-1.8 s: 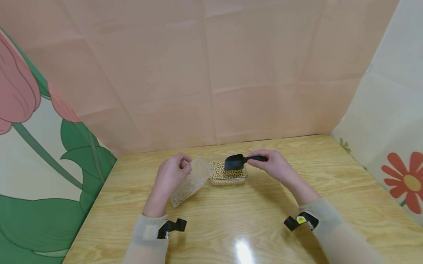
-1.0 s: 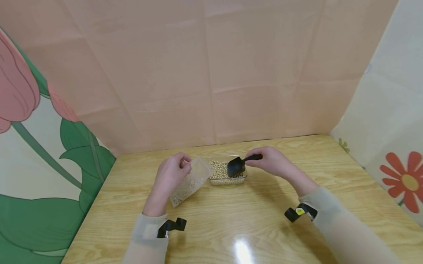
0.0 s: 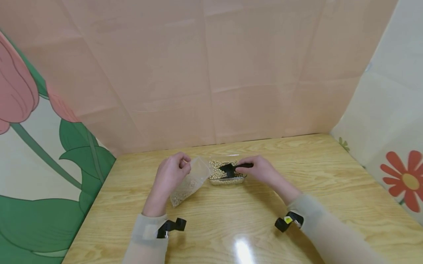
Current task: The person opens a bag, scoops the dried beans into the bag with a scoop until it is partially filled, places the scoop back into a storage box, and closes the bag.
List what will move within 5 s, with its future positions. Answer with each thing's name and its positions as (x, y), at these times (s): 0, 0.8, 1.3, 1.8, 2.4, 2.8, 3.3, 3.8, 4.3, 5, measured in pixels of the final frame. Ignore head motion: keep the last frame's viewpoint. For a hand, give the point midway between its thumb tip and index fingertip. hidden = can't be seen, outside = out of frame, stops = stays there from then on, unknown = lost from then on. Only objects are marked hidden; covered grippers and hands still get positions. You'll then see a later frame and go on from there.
black plastic scoop: (231, 169) (227, 170) (227, 169) (227, 167) (230, 162) (229, 159) (222, 161) (215, 163) stops
right hand: (244, 168) (242, 170) (242, 169) (244, 167) (249, 163) (251, 159) (241, 160) (233, 161) (229, 160) (227, 160)

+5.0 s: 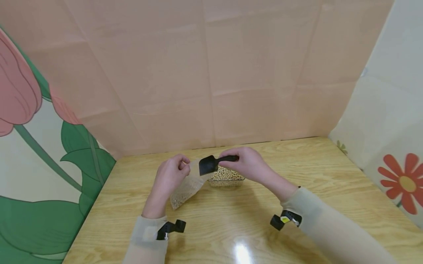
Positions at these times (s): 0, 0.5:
right hand: (227, 162) (235, 158)

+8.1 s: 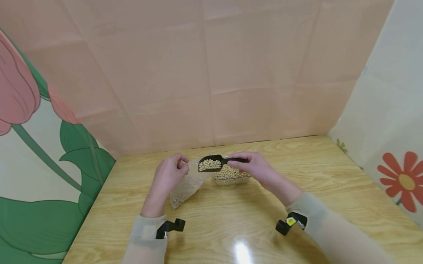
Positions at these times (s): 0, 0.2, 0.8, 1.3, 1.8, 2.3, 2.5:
right hand: (236, 161) (232, 161) (227, 162) (224, 162) (225, 161) (238, 155) unknown

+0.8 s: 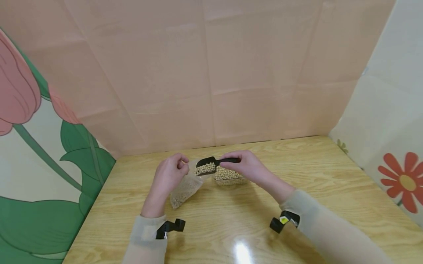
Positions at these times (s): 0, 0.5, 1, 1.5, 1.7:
black plastic scoop: (211, 165) (210, 164) (210, 163) (222, 158) hidden
right hand: (228, 162) (225, 162) (225, 161) (238, 155) unknown

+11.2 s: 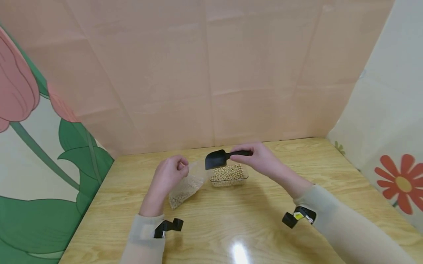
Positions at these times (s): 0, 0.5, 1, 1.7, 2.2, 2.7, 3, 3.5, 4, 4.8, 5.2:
black plastic scoop: (220, 158) (231, 160) (236, 162) (239, 165) (233, 168) (226, 170) (226, 170) (226, 169) (228, 167) (230, 162) (224, 163)
right hand: (238, 156) (249, 159) (253, 161) (253, 163) (247, 166) (242, 169) (242, 169) (242, 168) (246, 167) (250, 162) (243, 162)

